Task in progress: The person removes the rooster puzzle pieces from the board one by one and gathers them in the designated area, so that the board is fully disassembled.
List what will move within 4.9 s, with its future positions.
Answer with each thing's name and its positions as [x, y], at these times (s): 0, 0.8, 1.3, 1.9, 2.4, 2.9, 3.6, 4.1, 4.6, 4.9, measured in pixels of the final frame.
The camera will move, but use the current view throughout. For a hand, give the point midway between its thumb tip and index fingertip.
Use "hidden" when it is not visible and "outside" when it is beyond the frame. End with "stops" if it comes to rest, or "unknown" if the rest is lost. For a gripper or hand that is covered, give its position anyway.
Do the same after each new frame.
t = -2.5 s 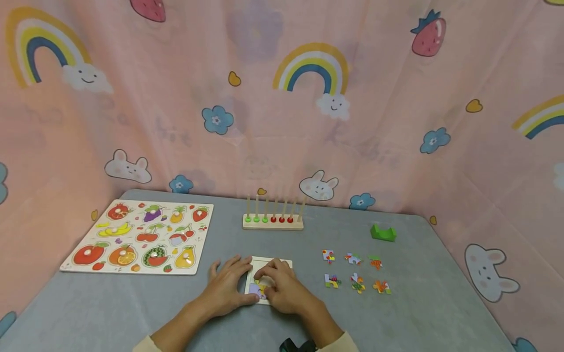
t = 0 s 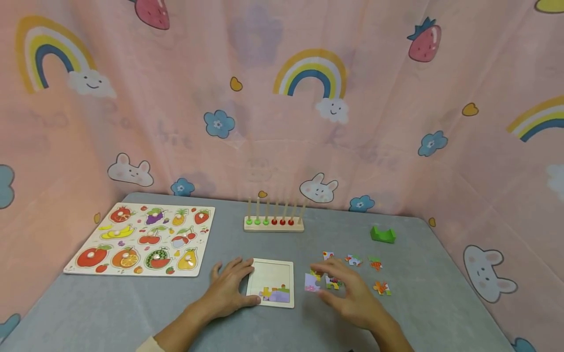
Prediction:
purple corner jigsaw piece with pink and yellow patches: [313, 283] [336, 293] [338, 301] [336, 305] stops
right hand: [318, 277] [343, 287] [346, 297] [343, 300] [342, 304] [344, 301] [334, 276] [308, 266] [287, 269] [284, 273]

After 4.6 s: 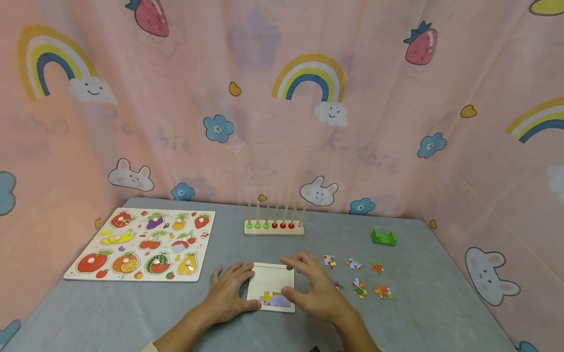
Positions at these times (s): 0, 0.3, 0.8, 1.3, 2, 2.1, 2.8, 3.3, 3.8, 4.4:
yellow and purple jigsaw piece: [268, 298] [268, 298] [268, 298] [268, 298] [269, 298] [270, 298] [269, 298] [272, 293] [283, 289] [309, 290]
right hand: [287, 273] [284, 277] [282, 285] [280, 296] [286, 294] [286, 294] [279, 298] [282, 291] [293, 286] [319, 287]

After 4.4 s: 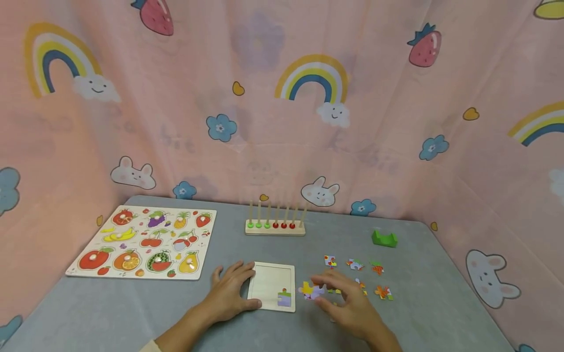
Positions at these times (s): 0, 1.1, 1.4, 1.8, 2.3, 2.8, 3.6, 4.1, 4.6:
yellow and purple jigsaw piece: [310, 290] [347, 296] [356, 301] [365, 308] [366, 313] stops
right hand: [320, 287] [357, 292] [364, 296] [371, 302] [372, 306] [370, 308] [373, 305] [361, 289] [338, 275]

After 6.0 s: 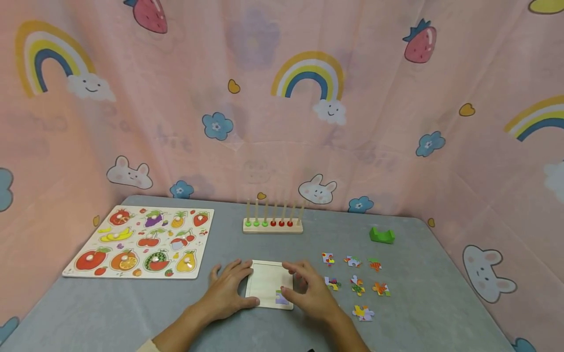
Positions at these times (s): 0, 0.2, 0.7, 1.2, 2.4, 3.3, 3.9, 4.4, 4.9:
purple corner jigsaw piece with green stripe: [281, 297] [281, 297] [282, 296] [283, 295] [287, 288] [316, 285] [334, 286] [354, 289] [371, 295]
right hand: [289, 275] [288, 280] [288, 290] [288, 293] [295, 284] [323, 283] [343, 282] [362, 285] [376, 290]

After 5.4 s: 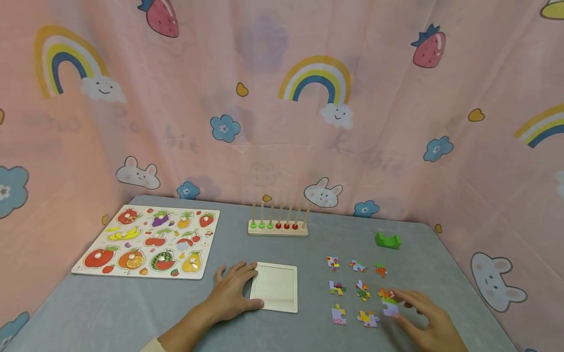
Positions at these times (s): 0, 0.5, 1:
right hand: [394, 300] [398, 304] [401, 310]

